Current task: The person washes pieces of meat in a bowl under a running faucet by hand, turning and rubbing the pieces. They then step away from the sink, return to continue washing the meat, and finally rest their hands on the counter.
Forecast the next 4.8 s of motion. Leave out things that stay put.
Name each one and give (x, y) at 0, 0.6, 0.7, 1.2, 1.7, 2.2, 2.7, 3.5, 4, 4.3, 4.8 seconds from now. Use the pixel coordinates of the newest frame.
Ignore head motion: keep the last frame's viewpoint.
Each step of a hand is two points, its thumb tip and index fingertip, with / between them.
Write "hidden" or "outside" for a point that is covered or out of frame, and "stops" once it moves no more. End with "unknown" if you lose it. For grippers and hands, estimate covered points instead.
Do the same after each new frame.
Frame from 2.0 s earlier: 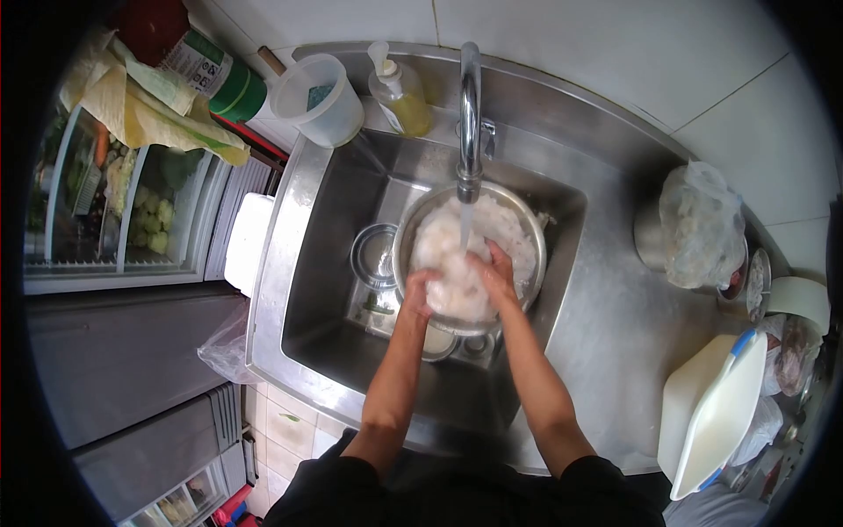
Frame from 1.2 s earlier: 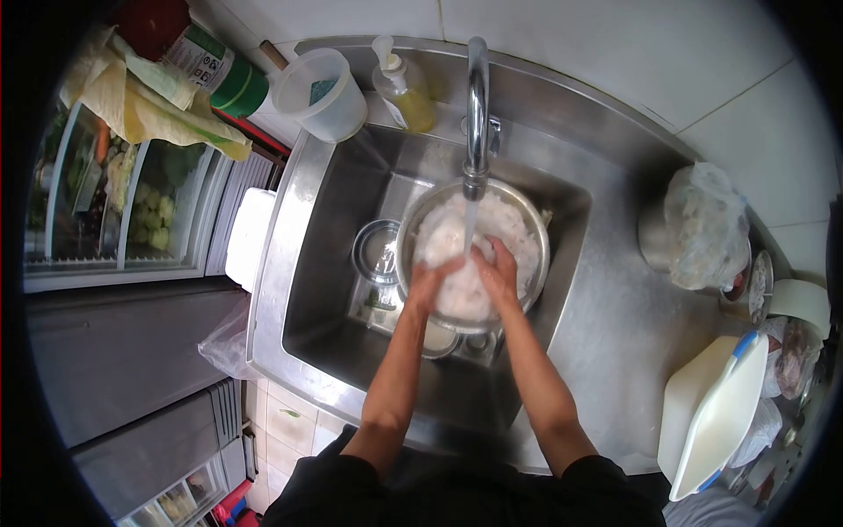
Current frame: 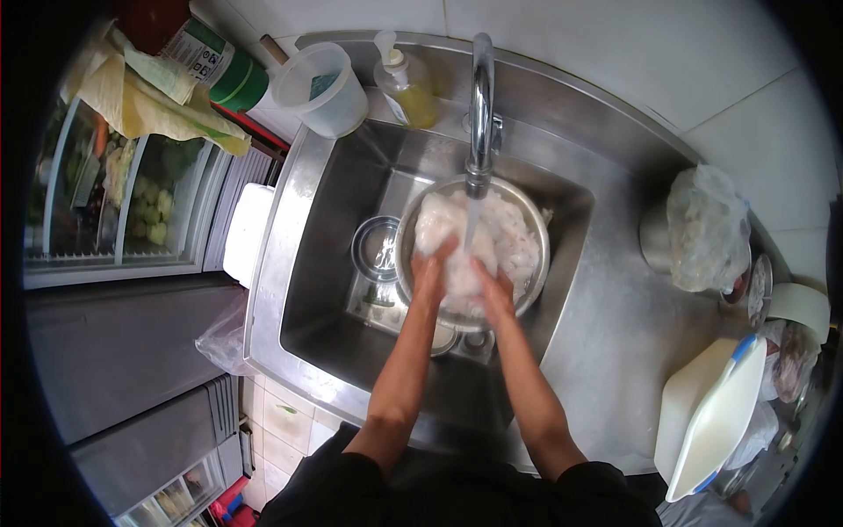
pale pink clump of raw meat: (454, 249) (446, 240) (446, 242) (440, 269) (443, 266) (438, 267) (435, 264) (431, 268) stops
left hand: (453, 240)/(448, 232) (446, 241)/(435, 225) (444, 245)/(436, 229) (384, 255)/(416, 245) (428, 283)/(430, 266) (434, 286)/(425, 261) (437, 285)/(424, 261) (427, 290)/(420, 269) (427, 290)/(422, 272) (425, 289)/(424, 272) (421, 294)/(424, 277)
right hand: (474, 260)/(482, 261) (477, 253)/(478, 247) (477, 256)/(480, 250) (475, 253)/(486, 237) (474, 236)/(477, 228) (467, 254)/(469, 246) (463, 255)/(463, 246) (471, 253)/(473, 241) (474, 251)/(475, 237) (469, 240)/(471, 238) (469, 241)/(469, 240)

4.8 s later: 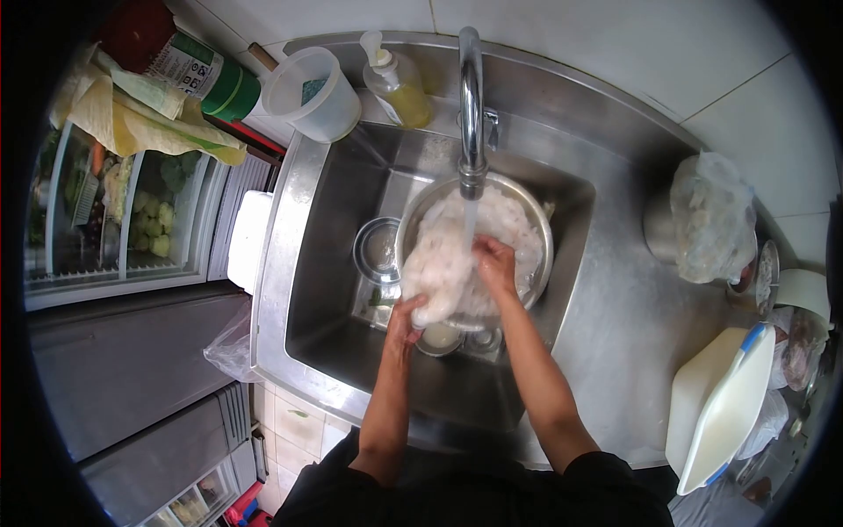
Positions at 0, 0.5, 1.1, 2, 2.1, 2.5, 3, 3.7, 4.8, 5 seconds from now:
pale pink clump of raw meat: (437, 273) (438, 274) (437, 274) (438, 275) (438, 275) (438, 276) (443, 285) (439, 289) (477, 278) (486, 269)
left hand: (423, 296)/(426, 277) (422, 301)/(426, 283) (419, 296)/(427, 281) (420, 299)/(425, 281) (421, 301)/(424, 281) (421, 302)/(427, 282) (427, 316)/(429, 289) (434, 315)/(426, 286) (453, 277)/(454, 262) (464, 253)/(461, 235)
right hand: (470, 239)/(470, 239) (470, 245)/(469, 243) (470, 253)/(464, 240) (479, 251)/(470, 247) (479, 250)/(470, 247) (469, 240)/(466, 239) (461, 244)/(460, 234) (442, 242)/(467, 242) (491, 249)/(486, 246) (503, 241)/(500, 233)

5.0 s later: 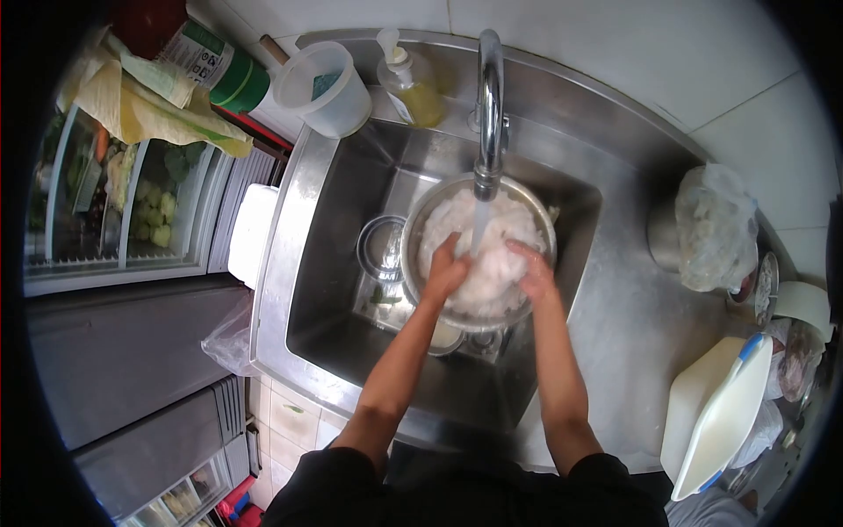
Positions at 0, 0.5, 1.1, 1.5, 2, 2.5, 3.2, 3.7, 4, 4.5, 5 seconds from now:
pale pink clump of raw meat: (491, 270) (498, 255) (465, 277) (467, 282) (463, 294) (458, 297) (461, 299) (458, 294) (466, 278) stops
left hand: (470, 254)/(467, 236) (470, 221)/(480, 216) (453, 268)/(462, 263) (469, 269)/(468, 257) (468, 282)/(467, 266) (460, 292)/(458, 272) (462, 298)/(463, 276) (456, 279)/(457, 263) (460, 268)/(464, 259) (463, 265)/(445, 259) (462, 271)/(443, 256)
right hand: (509, 244)/(506, 235) (487, 263)/(510, 240) (469, 288)/(492, 248) (481, 240)/(493, 241) (476, 244)/(482, 236) (482, 249)/(484, 243) (481, 236)/(483, 243) (475, 250)/(480, 248) (476, 261)/(483, 245) (474, 268)/(487, 243) (476, 272)/(492, 247)

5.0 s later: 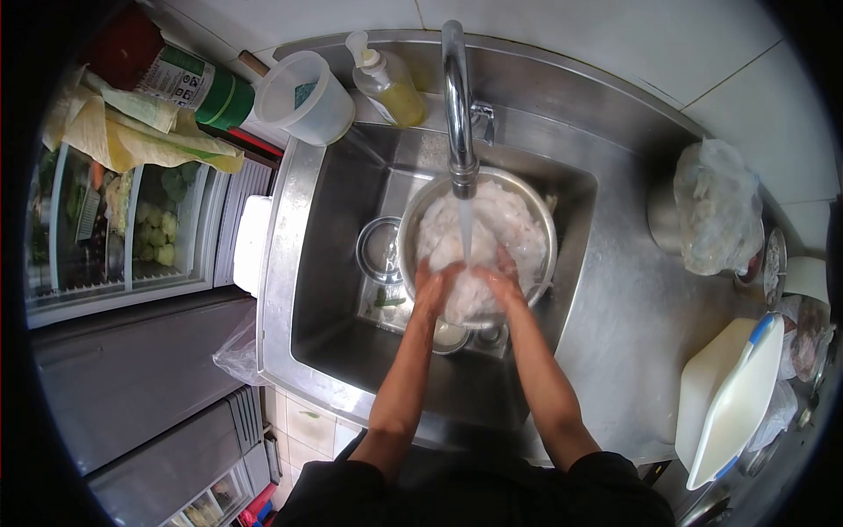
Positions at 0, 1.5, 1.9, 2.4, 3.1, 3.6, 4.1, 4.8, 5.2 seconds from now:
pale pink clump of raw meat: (465, 273) (469, 261) (450, 256) (468, 275) stops
left hand: (459, 268)/(441, 254) (466, 245)/(466, 238) (434, 239)/(457, 235) (445, 254)/(462, 246) (464, 257)/(469, 255) (468, 260)/(482, 257) (463, 262)/(478, 254) stops
right hand: (473, 269)/(489, 242) (462, 268)/(492, 227) (447, 269)/(461, 238) (470, 249)/(497, 237) (491, 239)/(500, 234) (530, 287)/(549, 264) (561, 319)/(607, 292) unknown

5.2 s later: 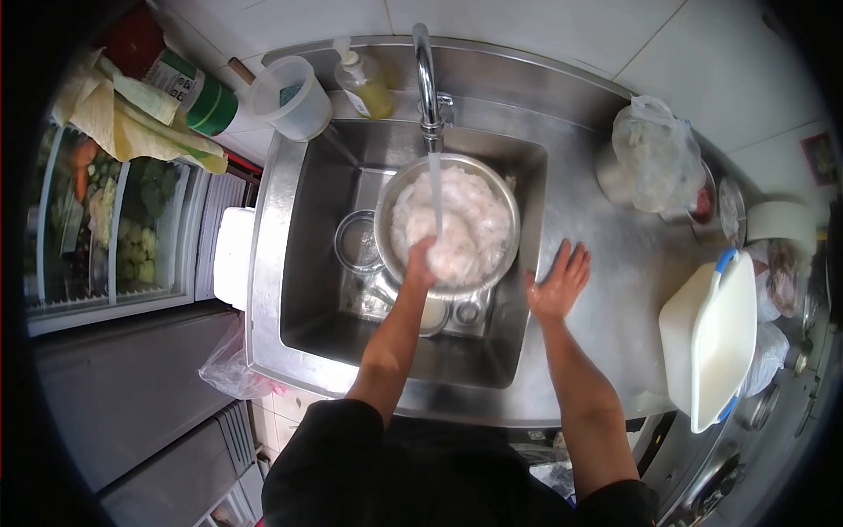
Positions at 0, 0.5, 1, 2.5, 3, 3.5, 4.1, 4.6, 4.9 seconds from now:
left hand: (433, 239)/(447, 235) (431, 243)/(446, 239) (430, 246)/(440, 242) (432, 240)/(446, 233) (437, 248)/(453, 243) (431, 250)/(446, 245) (430, 246)/(443, 242) (430, 234)/(440, 228) (435, 220)/(442, 218)

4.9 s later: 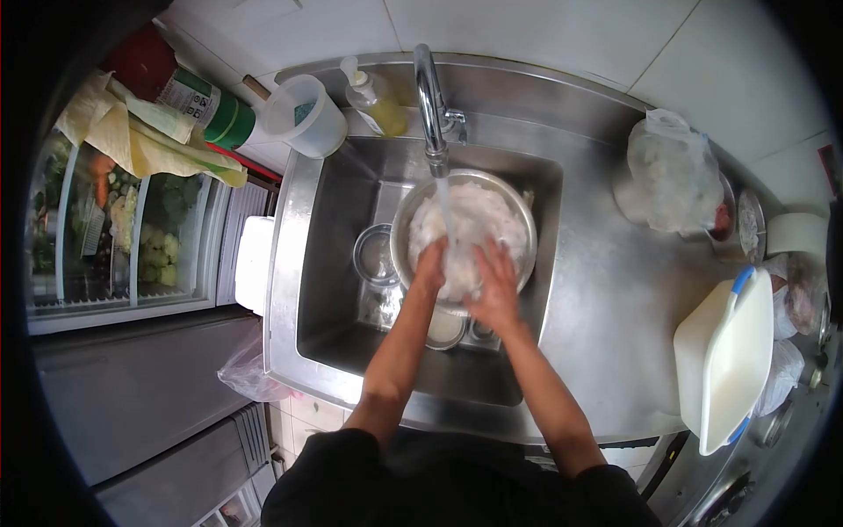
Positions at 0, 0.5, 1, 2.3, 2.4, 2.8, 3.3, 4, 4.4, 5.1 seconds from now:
pale pink clump of raw meat: (460, 263) (450, 264) (465, 261) (458, 267) (456, 265) (461, 263) (459, 261) (461, 269) (459, 273) (459, 283)
left hand: (449, 238)/(457, 235) (438, 232)/(437, 239) (451, 220)/(438, 233) (442, 240)/(427, 248) (445, 240)/(433, 245) (445, 255)/(439, 248) (448, 259)/(435, 238) (437, 250)/(431, 235) (435, 246)/(432, 238) (455, 256)/(438, 256)
right hand: (466, 295)/(476, 247) (451, 265)/(457, 240) (464, 253)/(470, 243) (469, 241)/(473, 252) (465, 240)/(473, 249) (468, 242)/(481, 240) (464, 247)/(483, 242) (464, 257)/(487, 245) (465, 258)/(487, 253) (468, 259)/(494, 272)

